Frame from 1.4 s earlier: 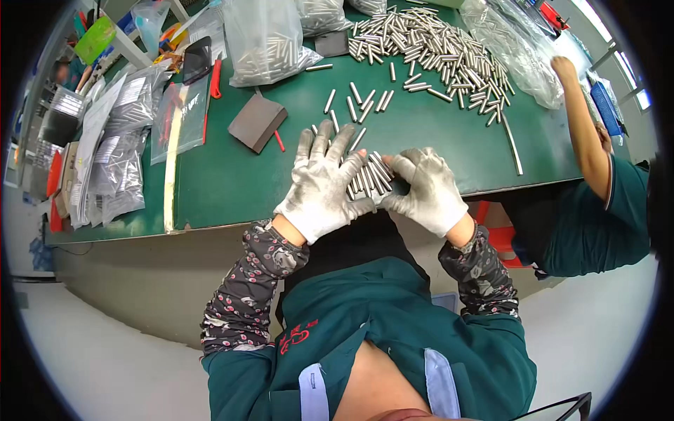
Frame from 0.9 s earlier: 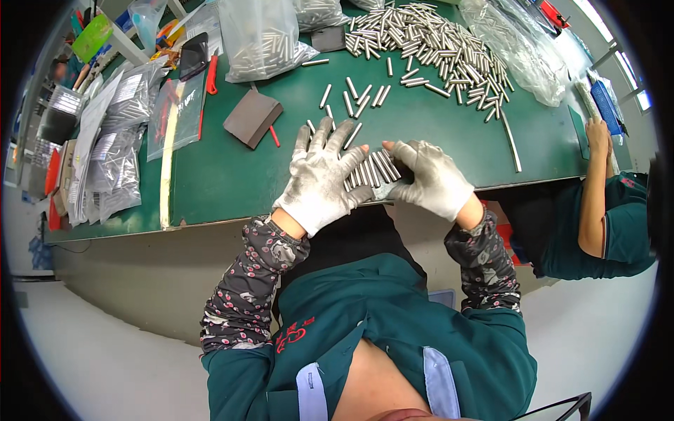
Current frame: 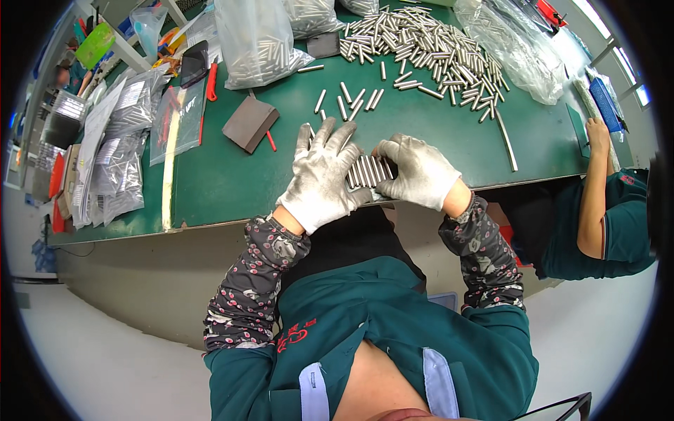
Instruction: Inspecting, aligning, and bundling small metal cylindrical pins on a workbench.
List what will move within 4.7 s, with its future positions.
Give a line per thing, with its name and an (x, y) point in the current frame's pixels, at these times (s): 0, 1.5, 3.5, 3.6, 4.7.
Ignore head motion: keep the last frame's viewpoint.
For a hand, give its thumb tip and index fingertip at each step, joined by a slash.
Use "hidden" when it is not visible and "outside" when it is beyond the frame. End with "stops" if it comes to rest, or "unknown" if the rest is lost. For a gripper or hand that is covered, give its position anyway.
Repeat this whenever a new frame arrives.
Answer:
row of steel pins: (368, 172) (369, 168) (363, 178) (363, 179) (340, 182)
left hand: (364, 195)/(359, 152) (357, 178)/(349, 159) (339, 177)/(340, 156) (332, 178)/(328, 155) (326, 206)/(321, 167)
right hand: (384, 183)/(379, 155) (378, 184)/(377, 152) (372, 208)/(367, 159) (370, 208)/(367, 158) (345, 211)/(341, 169)

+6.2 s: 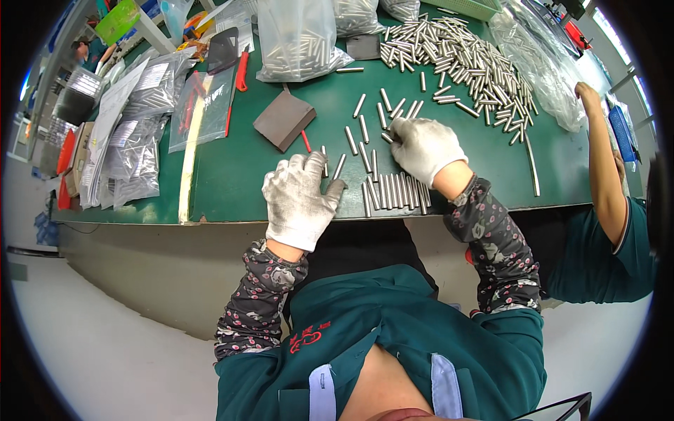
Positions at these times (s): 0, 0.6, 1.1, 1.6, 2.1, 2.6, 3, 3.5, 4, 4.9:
row of steel pins: (396, 193) (396, 193) (396, 193) (396, 193) (396, 193) (396, 193) (405, 195) (409, 196) (407, 196) (421, 198)
single steel pin: (339, 166) (347, 154) (336, 177) (340, 179) (348, 183) hidden hidden hidden hidden hidden
small handful of steel pins: (389, 138) (368, 133) (456, 155) (441, 175) (441, 175) (441, 175) (431, 178) (433, 181) (441, 178) (438, 192)
left hand: (334, 184)/(322, 163) (336, 165)/(323, 148) (315, 179)/(324, 166) (326, 179)/(330, 166) (356, 198)/(351, 152) (359, 228)/(385, 153) (392, 225)/(409, 162) (403, 223)/(409, 165) (397, 227)/(412, 165) (408, 221)/(422, 175)
right hand: (391, 144)/(399, 138) (380, 140)/(383, 130) (466, 158)/(462, 149) (459, 179)/(472, 152) (459, 176)/(452, 162) (449, 201)/(444, 155) (430, 212)/(431, 164) (426, 221)/(430, 155) (435, 218)/(439, 161) (417, 225)/(444, 171)

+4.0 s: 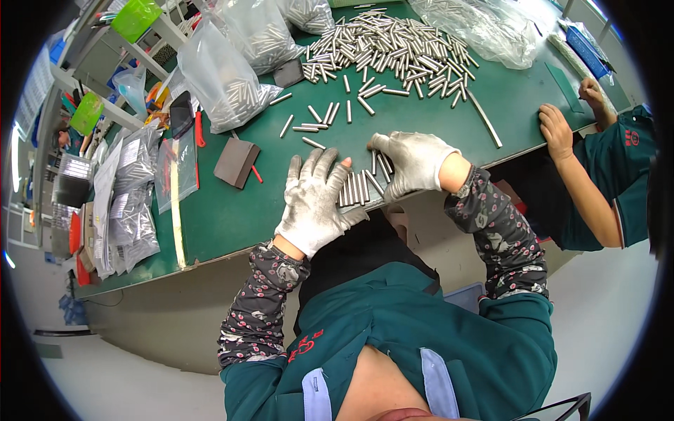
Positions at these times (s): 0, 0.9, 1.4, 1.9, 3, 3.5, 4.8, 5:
grey-brown sanding block: (237, 162) (237, 162) (237, 162) (237, 162) (237, 158) (256, 207) stops
row of steel pins: (356, 188) (364, 186) (357, 181) (338, 193) stops
single steel pin: hidden hidden hidden (311, 176) (241, 211) stops
small handful of steel pins: (381, 163) (377, 176) hidden hidden hidden hidden hidden hidden
left hand: (358, 218)/(349, 161) (365, 210)/(359, 167) (363, 199)/(343, 157) (311, 191)/(303, 151) (227, 210)/(229, 204) (229, 210)/(231, 206) stops
right hand: (387, 200)/(377, 148) (369, 210)/(379, 156) (368, 195)/(376, 159) (330, 185)/(330, 184) (242, 181)/(230, 154) (266, 228)/(247, 196) (268, 213)/(239, 196) (259, 220)/(237, 189)

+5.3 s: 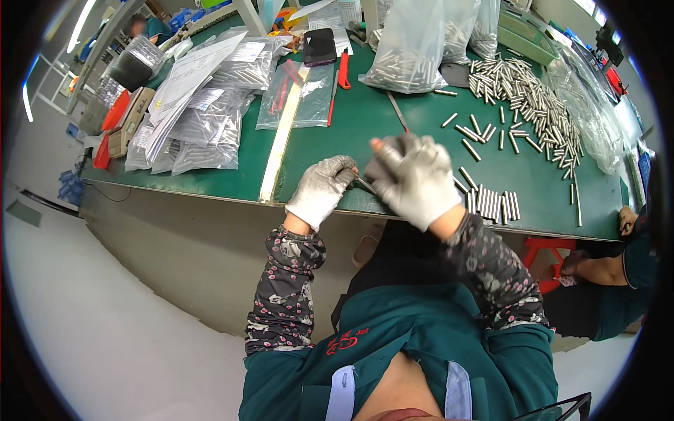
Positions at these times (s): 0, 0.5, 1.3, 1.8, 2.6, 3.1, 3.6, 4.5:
grey-brown sanding block: (389, 165) (390, 166) (389, 171) (378, 177) (379, 190) (388, 187) (404, 177) (405, 153)
single steel pin: (363, 183) (364, 180) (361, 183) (354, 181) (355, 179) (358, 184) (368, 164) (371, 167)
left hand: (350, 173)/(352, 167) (354, 174)/(356, 168) (356, 183)/(353, 172) (356, 182)/(354, 171) (355, 186)/(355, 176) (354, 188)/(355, 176) (362, 160)/(359, 151) (377, 173)/(371, 157)
right hand: (376, 185)/(375, 147) (381, 183)/(380, 145) (378, 187)/(380, 152) (372, 204)/(368, 162) (377, 202)/(374, 171) (386, 192)/(389, 170) (393, 202)/(398, 162) (391, 167)/(401, 135)

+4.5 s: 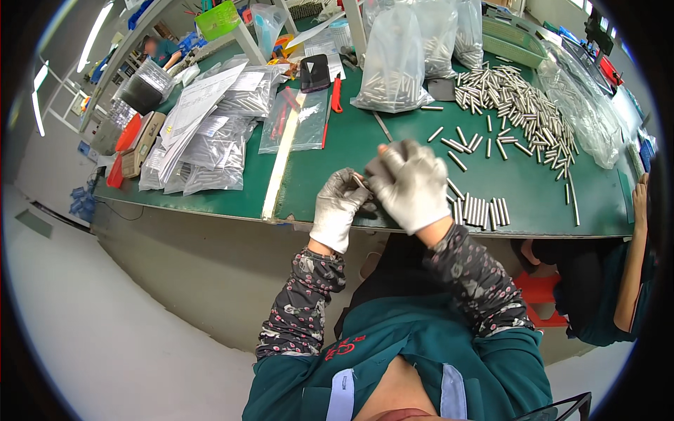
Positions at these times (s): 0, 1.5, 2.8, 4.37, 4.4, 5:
grey-brown sanding block: (388, 168) (381, 157) stops
left hand: (367, 190)/(361, 175) (367, 192)/(362, 180) (414, 196)/(424, 193) (458, 236)/(470, 198) (459, 236)/(470, 198) (450, 166)/(450, 146)
right hand: (375, 182)/(383, 152) (391, 131)/(405, 99) (520, 217)/(512, 206) (482, 238)/(483, 197) (482, 237)/(484, 197) (480, 149)/(471, 142)

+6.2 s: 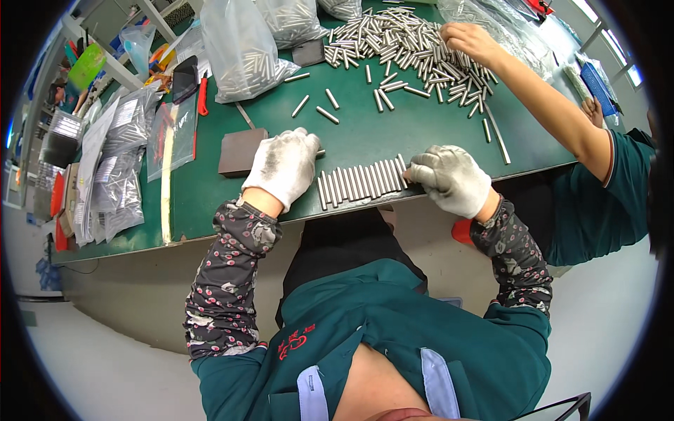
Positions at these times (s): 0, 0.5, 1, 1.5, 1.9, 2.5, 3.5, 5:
row of steel pins: (362, 183) (362, 183) (362, 183) (362, 183) (364, 181) (377, 177) (373, 176) (383, 166)
single steel pin: (319, 154) (338, 161) (430, 157) hidden hidden hidden hidden hidden
left hand: (307, 156)/(308, 149) (337, 175)/(333, 160) (286, 187)/(296, 175) (309, 215)/(306, 172) (315, 214)/(322, 171) (329, 213)/(335, 167) (355, 241)/(368, 187) (382, 235)/(394, 180)
right hand: (424, 181)/(413, 171) (347, 171)/(344, 153) (435, 140)/(436, 141) (405, 183)/(398, 144) (405, 195)/(396, 156) (427, 183)/(420, 151) (405, 228)/(393, 177) (406, 222)/(404, 167)

